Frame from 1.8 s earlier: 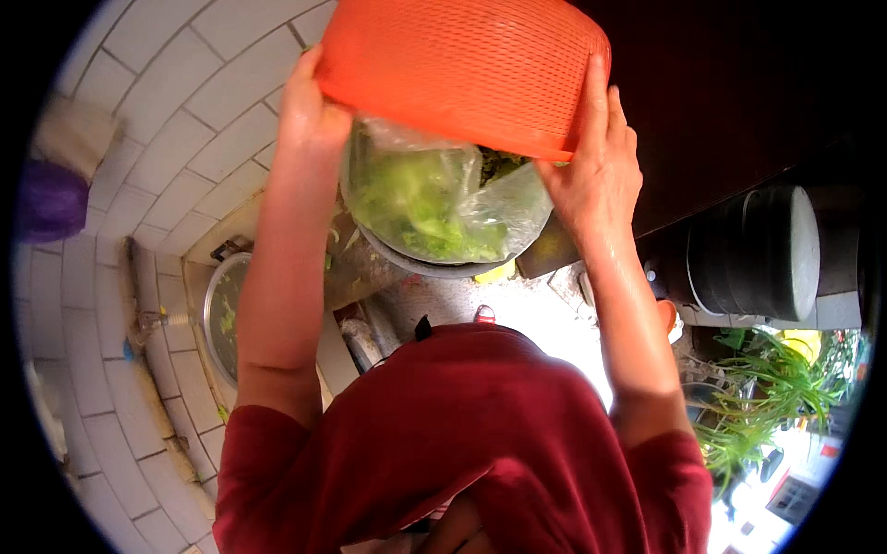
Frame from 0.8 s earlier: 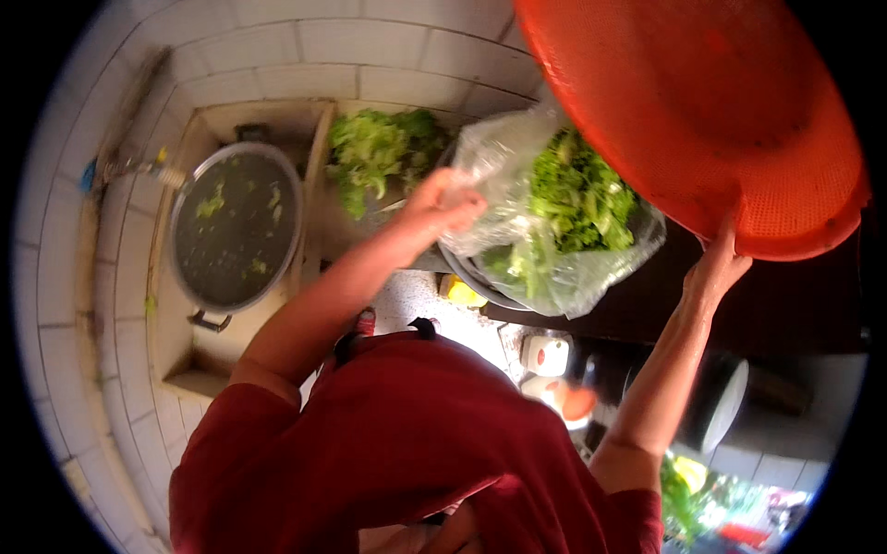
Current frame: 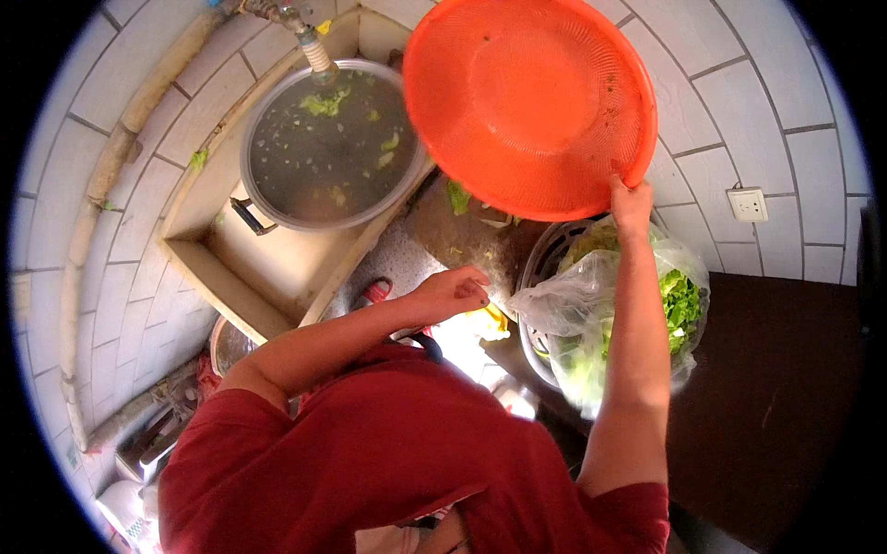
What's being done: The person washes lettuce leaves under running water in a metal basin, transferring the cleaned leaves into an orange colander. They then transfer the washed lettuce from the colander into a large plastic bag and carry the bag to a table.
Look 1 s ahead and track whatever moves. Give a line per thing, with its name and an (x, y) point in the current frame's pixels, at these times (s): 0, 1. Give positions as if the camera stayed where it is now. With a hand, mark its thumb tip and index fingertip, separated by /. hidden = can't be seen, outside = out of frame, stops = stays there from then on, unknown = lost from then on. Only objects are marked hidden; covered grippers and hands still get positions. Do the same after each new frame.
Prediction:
orange plastic colander: (531, 105) (538, 167)
clear plastic bag of lettuce: (610, 316) (630, 320)
left hand: (482, 303)/(488, 284) (529, 280)/(525, 268)
right hand: (612, 174)/(617, 176) (677, 340)/(687, 347)

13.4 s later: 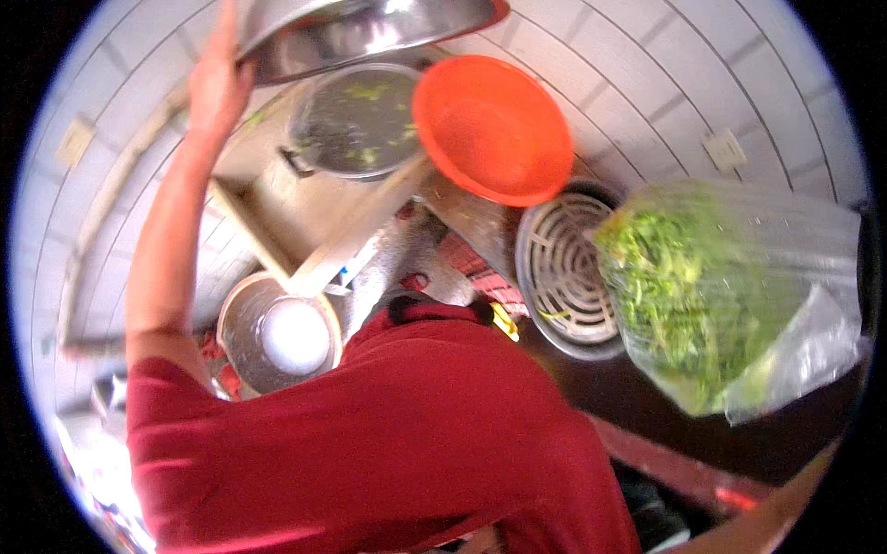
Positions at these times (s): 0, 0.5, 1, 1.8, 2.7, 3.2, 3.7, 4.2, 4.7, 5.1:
clear plastic bag of lettuce: hidden hidden (701, 322) (716, 288) (713, 272) (711, 274) (715, 285) (710, 301) (711, 319) (669, 315)
stainless steel basin: (371, 30) (591, 178) (592, 319) (641, 278) (641, 278) (641, 278) (641, 278) (641, 278) hidden hidden
left hand: (250, 47)/outside (538, 163)/(535, 151) (583, 260)/(574, 264) (783, 257)/(784, 232) (778, 216)/(761, 224) (785, 209)/(766, 239) (772, 231)/(777, 225) (759, 233)/(763, 228) (757, 230)/(756, 227) (672, 123)/(665, 130)

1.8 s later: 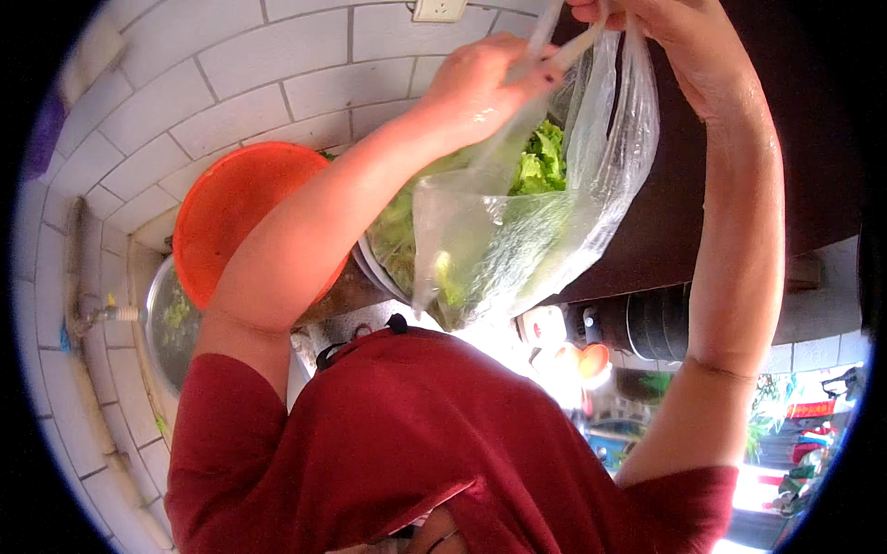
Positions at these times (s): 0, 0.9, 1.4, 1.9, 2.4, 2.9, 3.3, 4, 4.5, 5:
clear plastic bag of lettuce: (499, 222) (482, 201) (484, 202) (499, 209) (513, 215) (531, 228) (501, 226) (455, 241) (443, 238) (530, 340)
stainless steel basin: (437, 249) (437, 249) (437, 249) (437, 249) (437, 249) hidden hidden hidden (438, 259) (540, 399)
left hand: (548, 73)/(525, 36) (494, 49)/(492, 53) (497, 22)/(508, 79) (506, 63)/(507, 45) (492, 91)/(490, 82) (484, 97)/(481, 87) (312, 89)/(316, 99) (356, 172)/(361, 182) (335, 205)/(338, 213) (456, 253)/(453, 259)
right hand: outside outside (535, 56)/(528, 28) (554, 62)/(553, 46) (570, 94)/(567, 84) (570, 130)/(566, 116) (594, 186)/(600, 164) (523, 267)/(516, 258) (531, 289)/(522, 284) (603, 416)/(591, 406)

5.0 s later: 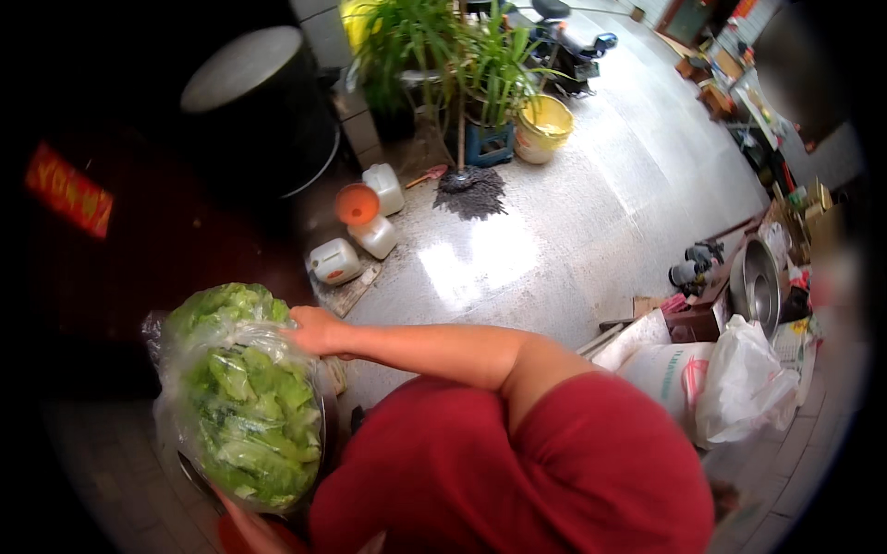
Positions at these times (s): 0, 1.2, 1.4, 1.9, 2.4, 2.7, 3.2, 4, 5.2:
clear plastic bag of lettuce: (243, 395) (612, 108) (654, 114) (690, 100) (742, 131) (758, 146) (780, 171) (812, 237) (831, 294)
stainless steel basin: (256, 415) (592, 120) (638, 121) (677, 103) (732, 135) (748, 148) (772, 172) (807, 238) (828, 295)
left hand: (218, 442)/(227, 436) (537, 65)/(540, 71) (593, 66)/(593, 72) (647, 58)/(646, 63) (720, 94)/(718, 97) (739, 110)/(736, 112) (766, 139)/(762, 140) (808, 213)/(805, 214) (832, 275)/(829, 274)
right hand: (274, 323)/(287, 317) (664, 142)/(663, 143) (695, 150)/(694, 148) (719, 129)/(719, 130) (757, 156)/(758, 157) (772, 168)/(771, 171) (793, 190)/(792, 193) (817, 253)/(816, 257) (831, 311)/(829, 314)

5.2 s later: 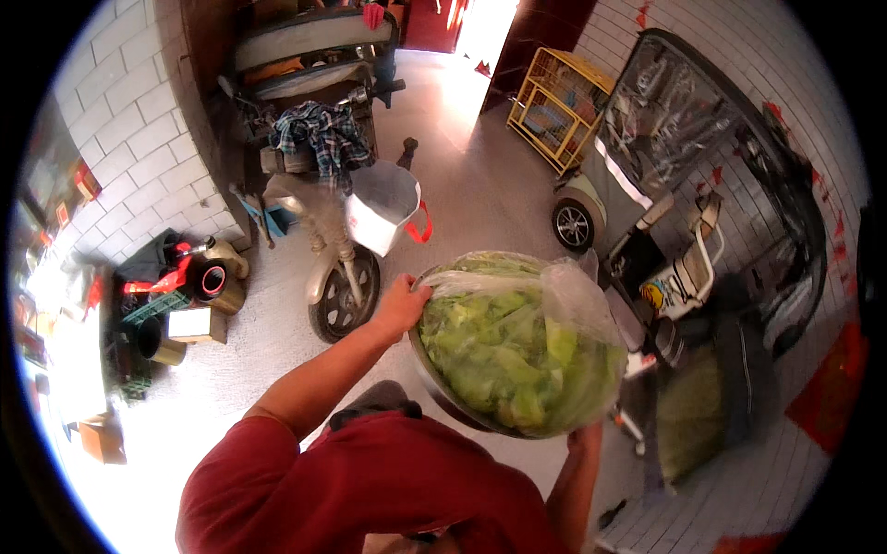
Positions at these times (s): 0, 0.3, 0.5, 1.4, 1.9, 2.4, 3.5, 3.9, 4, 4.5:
clear plastic bag of lettuce: (517, 342) (535, 217) (561, 171) (508, 46) (482, 25) outside outside outside stops
stainless steel basin: (506, 353) (529, 237) (554, 187) (506, 63) (482, 38) (437, 11) outside (339, 10) stops
left hand: (428, 287)/(414, 283) (464, 196)/(451, 198) (504, 154)/(491, 159) (470, 68)/(463, 72) (455, 43)/(448, 47) (410, 22)/(403, 26) (341, 2)/(333, 6) (354, 10)/(347, 14) (363, 14)/(359, 16) (409, 40)/(408, 43)
right hand: (588, 393)/(585, 384) (604, 288)/(601, 285) (617, 235)/(615, 235) (547, 90)/(545, 92) (518, 61)/(517, 63) (462, 26)/(460, 28) (355, 5)/(353, 6) (351, 14)/(348, 14) (356, 15)/(353, 14) (377, 24)/(378, 23)

